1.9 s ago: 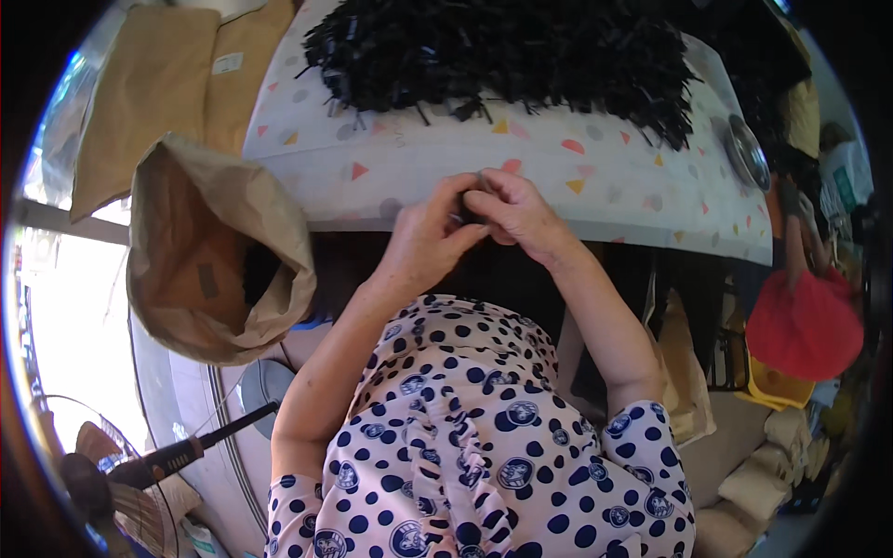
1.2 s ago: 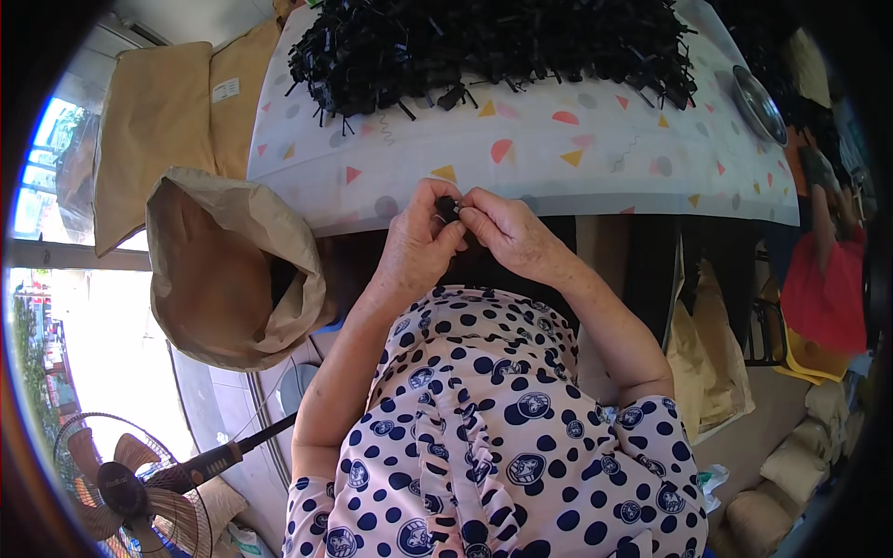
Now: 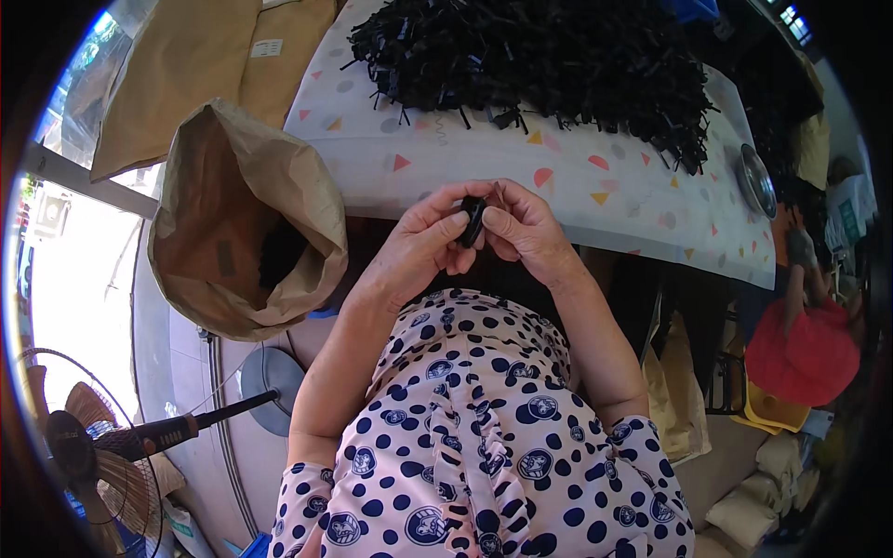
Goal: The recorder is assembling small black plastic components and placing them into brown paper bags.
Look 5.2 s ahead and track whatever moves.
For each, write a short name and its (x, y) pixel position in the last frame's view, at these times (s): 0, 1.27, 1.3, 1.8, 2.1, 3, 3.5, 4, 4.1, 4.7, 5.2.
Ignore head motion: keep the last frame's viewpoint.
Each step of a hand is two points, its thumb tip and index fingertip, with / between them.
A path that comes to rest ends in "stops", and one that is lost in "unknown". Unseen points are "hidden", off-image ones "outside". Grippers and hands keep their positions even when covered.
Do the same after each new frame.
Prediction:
black plastic buckle with strap: (472, 220) (455, 200) (450, 199) hidden hidden hidden hidden hidden hidden hidden hidden
black plastic buckle with strap: hidden hidden hidden hidden (505, 117) (501, 198) (480, 198) (450, 184) (446, 186) (476, 217) (458, 213)
small thin metal tool: hidden hidden hidden hidden (527, 88) (508, 206) (491, 199) (474, 193) (487, 192) (501, 198) (471, 213)
left hand: (463, 213)/(484, 190) (447, 209)/(459, 182) (443, 208)/(453, 181) (255, 223)/(241, 199) (434, 189)/(413, 143) (500, 215)/(505, 185) (473, 206)/(487, 176) (452, 201)/(450, 169) (449, 197)/(445, 166) (481, 234)/(486, 197) (469, 231)/(469, 205)
right hand: (491, 203)/(479, 198) (460, 199)/(446, 193) (456, 198)/(444, 193) (504, 102)/(509, 84) (510, 95)/(509, 103) (515, 205)/(500, 189) (485, 201)/(478, 183) (476, 197)/(466, 184) (482, 196)/(471, 187) (485, 213)/(486, 218) (477, 218)/(469, 228)

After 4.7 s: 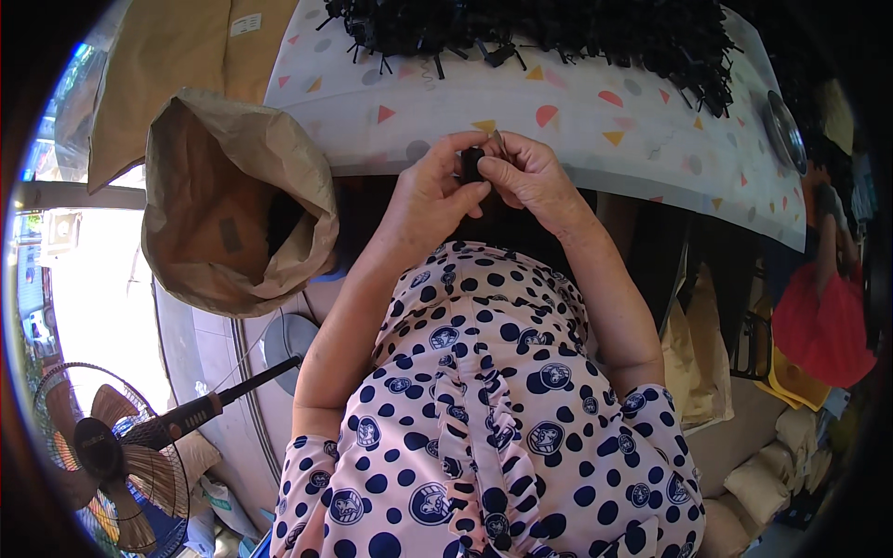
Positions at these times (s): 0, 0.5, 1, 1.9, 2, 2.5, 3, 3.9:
black plastic buckle with strap: (472, 165) (451, 162) (403, 153) hidden hidden hidden hidden hidden
black plastic buckle with strap: hidden hidden hidden (507, 75) (499, 88) (499, 115) (465, 124) (435, 110)
small thin metal tool: (498, 142) (466, 161) (415, 146) (487, 124) (495, 122) (532, 114) (474, 127) (512, 109)
left hand: (479, 183)/(482, 142) (465, 180)/(463, 152) (415, 166)/(400, 141) (488, 144)/(469, 94) (503, 130)/(477, 82) (497, 140)/(498, 95) (463, 145)/(472, 102) (434, 120)/(430, 86)
right hand: (480, 159)/(483, 165) (472, 166)/(465, 177) (418, 153)/(412, 158) (523, 104)/(516, 98) (517, 107)/(513, 106) (505, 119)/(508, 122) (473, 127)/(459, 112) (488, 117)/(480, 111)

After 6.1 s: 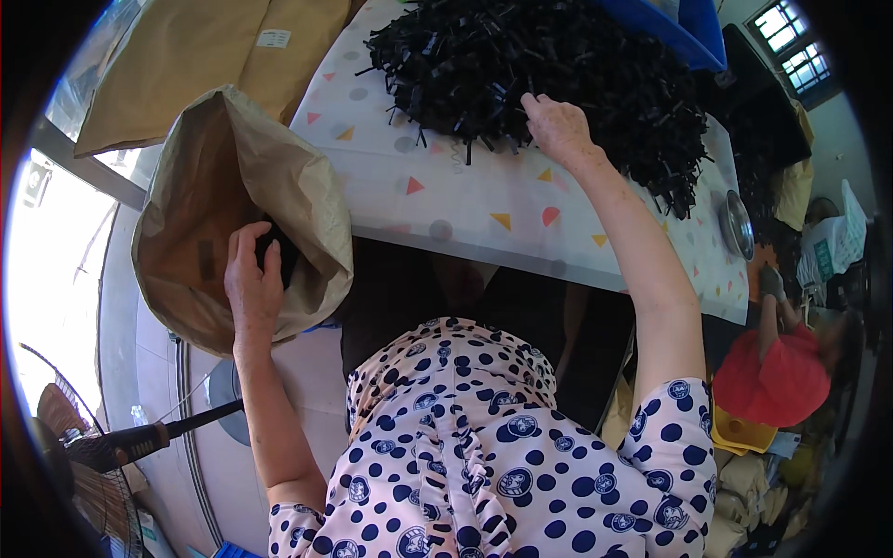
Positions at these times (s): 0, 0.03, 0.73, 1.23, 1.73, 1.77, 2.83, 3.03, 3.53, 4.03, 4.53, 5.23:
black plastic buckle with strap: hidden hidden (498, 213) (478, 236) (477, 252) (477, 251) (460, 256) (478, 266) (487, 250) (479, 248) hidden hidden
left hand: (270, 247)/(263, 227) (273, 247)/(266, 227) (502, 250)/(492, 186) (492, 253)/(482, 220) (484, 267)/(480, 241) (483, 268)/(479, 243) (455, 251)/(472, 228) (475, 263)/(490, 241) (479, 260)/(489, 232) (468, 263)/(486, 236) (255, 230)/(254, 205) (508, 226)/(494, 179)
right hand: (536, 122)/(534, 112) (536, 124)/(533, 113) (505, 218)/(497, 197) (505, 241)/(492, 234) (498, 261)/(493, 264) (497, 261)/(492, 264) (480, 238)/(472, 236) (486, 253)/(470, 241) (502, 254)/(480, 244) (481, 251)/(465, 236) (552, 136)/(561, 133) (522, 215)/(521, 211)

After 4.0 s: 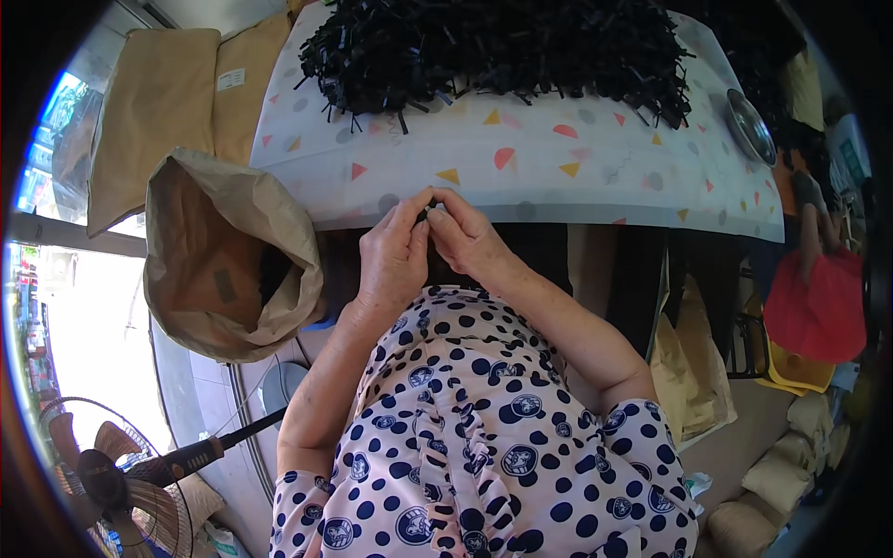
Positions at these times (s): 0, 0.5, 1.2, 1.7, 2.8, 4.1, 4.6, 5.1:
black plastic buckle with strap: hidden hidden (434, 154) (449, 181) (413, 181) (435, 214) (427, 209) (311, 203)
small thin metal tool: hidden hidden hidden hidden (437, 184) (457, 191) (439, 208) hidden
left hand: (422, 225)/(430, 194) (235, 248)/(229, 227) (459, 178)/(438, 134) (454, 197)/(455, 159) (415, 195)/(407, 161) (445, 233)/(445, 195) (440, 226)/(432, 200) (320, 213)/(303, 193)
right hand: (432, 210)/(417, 200) (495, 72)/(506, 66) (468, 162)/(465, 159) (469, 172)/(458, 166) (442, 189)/(435, 183) (440, 207)/(443, 212) (442, 212)/(436, 219) (463, 150)/(469, 139)

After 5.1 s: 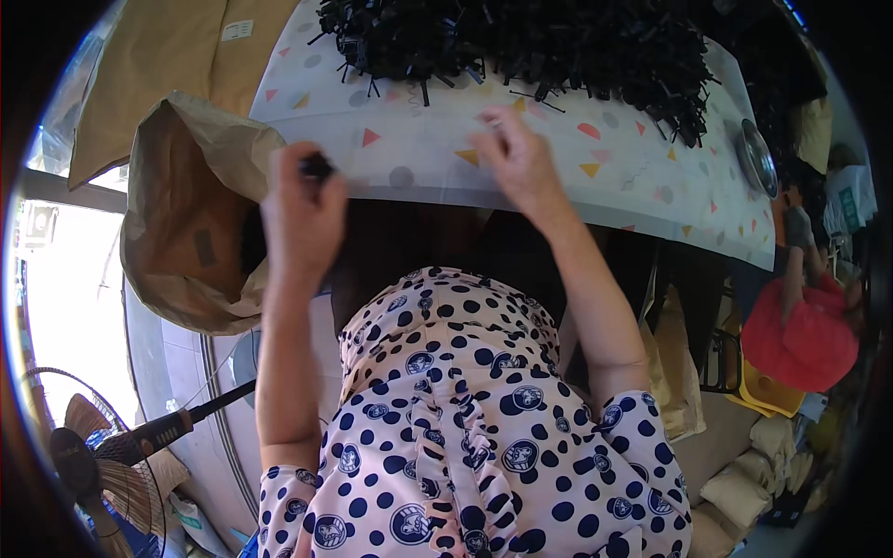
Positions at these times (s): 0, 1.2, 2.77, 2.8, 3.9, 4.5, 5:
black plastic buckle with strap: hidden (422, 181) (442, 202) (445, 205) (434, 194) hidden hidden
left hand: (325, 179)/(309, 155) (449, 196)/(428, 167) (431, 189)/(444, 168) (434, 195)/(449, 174) (430, 205)/(440, 176) (212, 210)/(198, 190) (433, 154)/(439, 132)
right hand: (485, 133)/(491, 122) (466, 194)/(459, 192) (467, 184)/(460, 175) (466, 186)/(458, 177) (446, 194)/(428, 185) (525, 98)/(537, 99) (507, 140)/(511, 146)

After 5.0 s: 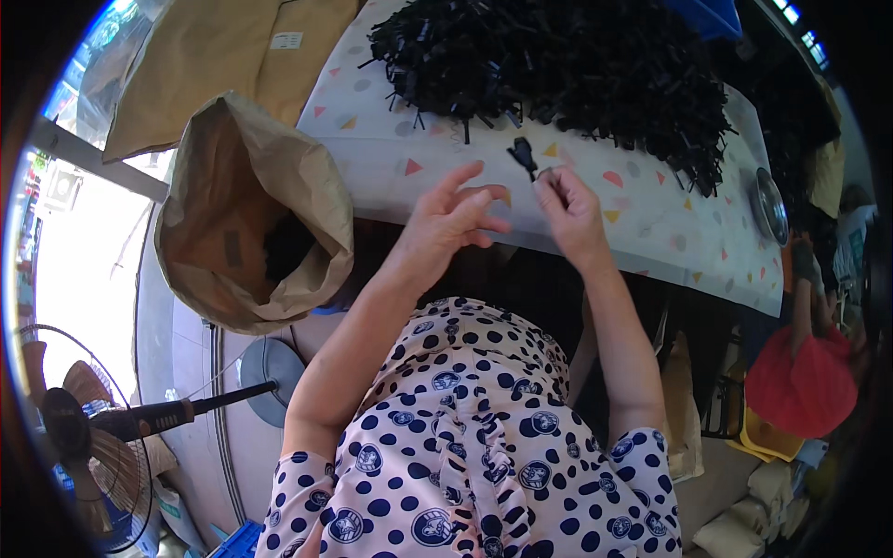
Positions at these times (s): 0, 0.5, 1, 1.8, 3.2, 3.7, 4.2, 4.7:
black plastic buckle with strap: (523, 155) (481, 212) (481, 226) (454, 207) (403, 214) hidden hidden hidden
black plastic buckle with strap: hidden hidden hidden hidden hidden (524, 120) (487, 214) (475, 237)
small thin metal tool: hidden hidden (487, 230) (514, 226) hidden (544, 129) (509, 232) (485, 238)
left hand: (476, 192)/(480, 171) (478, 228)/(479, 199) (484, 243)/(486, 212) (450, 214)/(450, 184) (400, 224)/(390, 202) (380, 212)/(367, 178) (494, 221)/(497, 201) (481, 249)/(479, 226)
right hand: (541, 184)/(544, 189) (494, 248)/(493, 237) (490, 236)/(481, 216) (493, 235)/(488, 223) (451, 200)/(454, 195) (534, 137)/(535, 146) (510, 245)/(508, 251) (491, 242)/(486, 245)

